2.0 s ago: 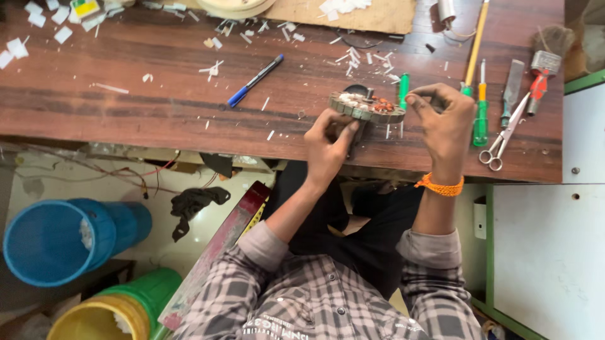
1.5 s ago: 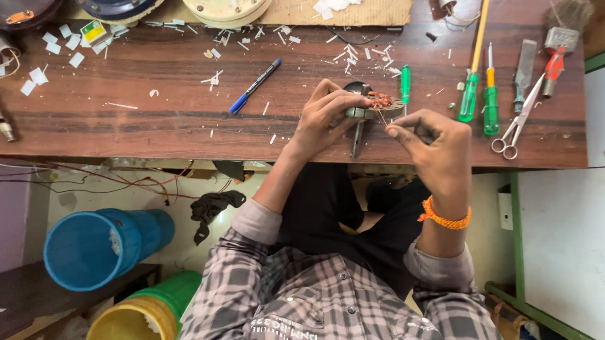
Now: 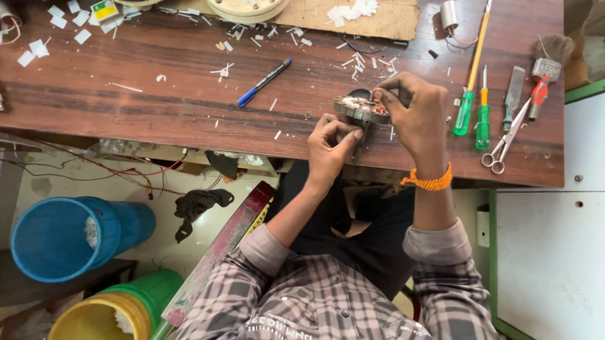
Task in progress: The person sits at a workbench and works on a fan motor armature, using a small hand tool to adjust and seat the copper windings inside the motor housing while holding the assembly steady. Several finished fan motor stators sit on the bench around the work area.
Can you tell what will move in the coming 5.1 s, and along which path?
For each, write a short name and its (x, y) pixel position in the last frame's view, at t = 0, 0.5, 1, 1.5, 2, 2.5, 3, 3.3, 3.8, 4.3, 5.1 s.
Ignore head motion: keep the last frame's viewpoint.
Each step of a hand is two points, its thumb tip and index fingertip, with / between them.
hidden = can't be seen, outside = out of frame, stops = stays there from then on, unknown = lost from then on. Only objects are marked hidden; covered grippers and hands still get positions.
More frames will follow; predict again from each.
small dark winding tool: (395, 94) (428, 85) (458, 133) (375, 173) (383, 173) (386, 109) (423, 87) (440, 106) (401, 154) (375, 166) (394, 134)
left hand: (360, 132)/(358, 132) (365, 124)/(361, 123) (369, 125)/(377, 91) (369, 127)/(379, 107) (357, 146)/(362, 135) (360, 136)/(357, 134) (365, 122)/(360, 119) (379, 134)/(382, 101) (371, 127)/(380, 102) (356, 143)/(373, 132) (361, 138)/(361, 134)
right hand: (378, 88)/(381, 86) (410, 82)/(415, 78) (434, 125)/(435, 121) (359, 169)/(362, 164) (366, 165)/(370, 162) (366, 105)/(373, 100) (405, 87)/(409, 84) (420, 101)/(425, 102) (381, 145)/(386, 140) (365, 157)/(366, 153) (375, 123)/(382, 123)

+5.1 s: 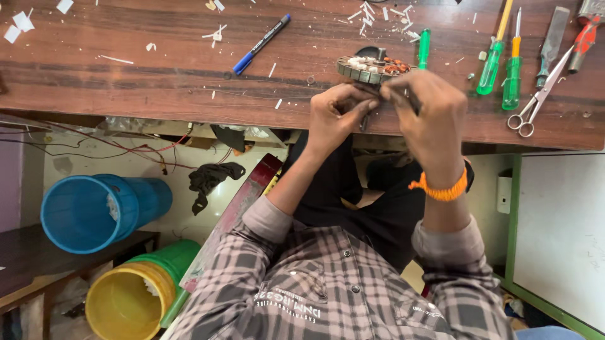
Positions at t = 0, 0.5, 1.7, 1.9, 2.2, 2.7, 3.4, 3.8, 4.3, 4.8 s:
small dark winding tool: (406, 96) (431, 42) (389, 126) (389, 129) (420, 126) (406, 50) (460, 60) (389, 122) (381, 127) (412, 115)
left hand: (371, 104)/(370, 98) (368, 87)/(367, 87) (369, 93)/(384, 69) (366, 113)/(377, 103) (366, 110)/(366, 104) (367, 92)/(366, 94) (378, 88)/(389, 45) (364, 90)/(371, 62) (355, 116)/(372, 106) (359, 108)/(358, 102)
right hand: (384, 85)/(393, 85) (414, 38)/(413, 31) (372, 121)/(375, 115) (370, 122)/(373, 120) (396, 121)/(401, 113) (388, 46)/(389, 44) (434, 55)/(438, 52) (374, 120)/(376, 113) (364, 123)/(367, 120) (397, 112)/(400, 106)

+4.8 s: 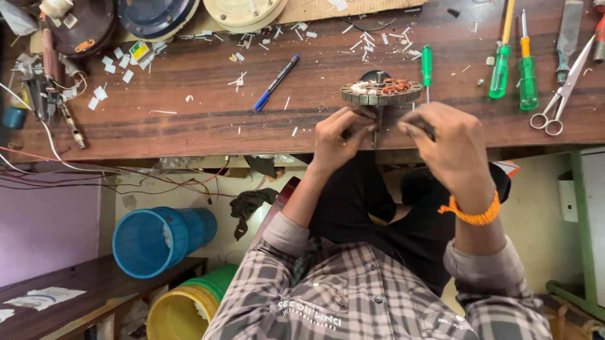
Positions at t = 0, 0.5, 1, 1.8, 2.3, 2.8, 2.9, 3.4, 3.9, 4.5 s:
small dark winding tool: (421, 127) (403, 70) (468, 78) (393, 147) (419, 140) (406, 75) (421, 64) (459, 86) (406, 138) (428, 148)
left hand: (370, 127)/(368, 121) (371, 115)/(370, 114) (376, 115)/(368, 99) (367, 120)/(383, 107) (377, 129)/(377, 123) (376, 111)/(375, 109) (378, 107)/(377, 105) (385, 110)/(381, 75) (382, 111)/(380, 86) (374, 125)/(374, 113)
right hand: (405, 126)/(408, 121) (385, 72)/(388, 67) (444, 74)/(446, 71) (381, 141)/(384, 138) (400, 135)/(404, 129) (387, 73)/(395, 70) (406, 63)/(408, 57) (433, 79)/(437, 77) (388, 133)/(392, 128) (410, 138)/(413, 131)

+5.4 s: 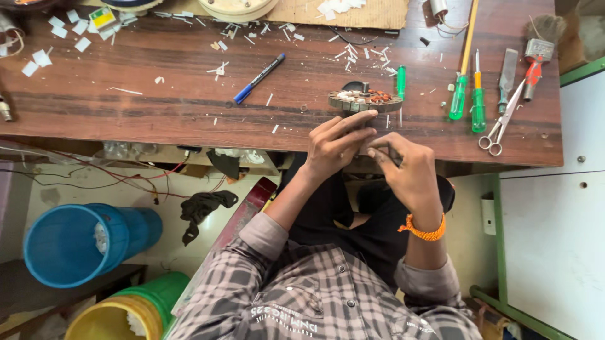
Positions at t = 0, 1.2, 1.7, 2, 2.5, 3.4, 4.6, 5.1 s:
fan stator with copper windings and shaft: (366, 101) (367, 101) (369, 103) (367, 103) (366, 101) (356, 99) (331, 99) (340, 105)
small dark winding tool: (389, 154) (406, 74) (420, 116) (375, 150) (370, 144) (367, 142) (343, 142) (354, 151)
left hand: (363, 139)/(373, 129) (366, 126)/(366, 124) (363, 118)/(367, 82) (361, 117)/(364, 97) (347, 110)/(358, 78) (342, 106)/(350, 83) (323, 103)/(329, 88) (326, 108)/(336, 91)
right hand: (371, 150)/(376, 143) (390, 74)/(394, 71) (401, 116)/(403, 115) (367, 148)/(371, 143) (360, 141)/(358, 133) (369, 141)/(358, 125) (339, 142)/(338, 131) (347, 147)/(346, 137)

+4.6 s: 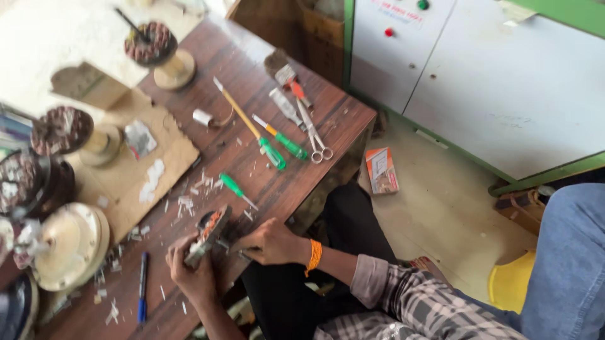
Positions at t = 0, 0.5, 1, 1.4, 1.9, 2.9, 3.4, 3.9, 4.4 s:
fan stator with copper windings and shaft: (208, 237) (216, 235) (222, 230) (220, 229) (208, 224) (200, 228) (193, 230) stops
small dark winding tool: (248, 249) (259, 248) (261, 244) (262, 243) (255, 244) (251, 250) (243, 247) stops
left hand: (207, 245)/(197, 235) (210, 247)/(201, 233) (215, 250)/(205, 232) (211, 250)/(202, 232) (201, 246)/(187, 233) (197, 242)/(186, 236) (190, 241)/(172, 233) (188, 227)/(174, 224) (191, 230)/(178, 228)

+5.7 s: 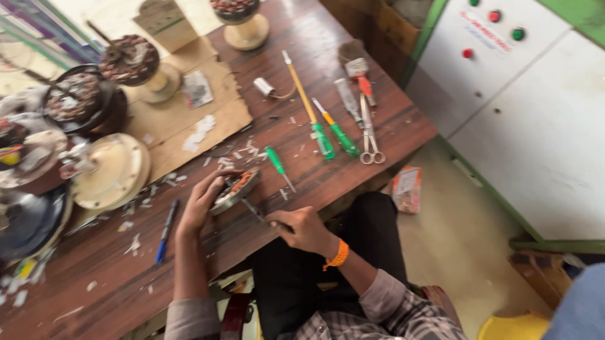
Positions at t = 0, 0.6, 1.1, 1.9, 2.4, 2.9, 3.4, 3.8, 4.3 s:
fan stator with copper windings and shaft: (235, 191) (248, 192) (252, 191) (255, 184) (260, 182) (258, 184) stops
small dark winding tool: (283, 226) (295, 222) (306, 218) (309, 224) (310, 225) (326, 225) (345, 209) (283, 199) (292, 206)
left hand: (226, 172)/(241, 167) (213, 171)/(223, 168) (252, 225)/(248, 222) (267, 231)/(251, 206) (262, 227)/(266, 206) (259, 224)/(258, 208) (251, 228)/(249, 219) (263, 227)/(258, 219) (267, 228)/(259, 210)
right hand: (273, 224)/(268, 218) (286, 221)/(277, 215) (295, 216)/(289, 207) (300, 220)/(293, 212) (301, 221)/(295, 211) (319, 226)/(314, 210) (336, 207)/(330, 205) (265, 200)/(275, 189) (280, 200)/(276, 198)

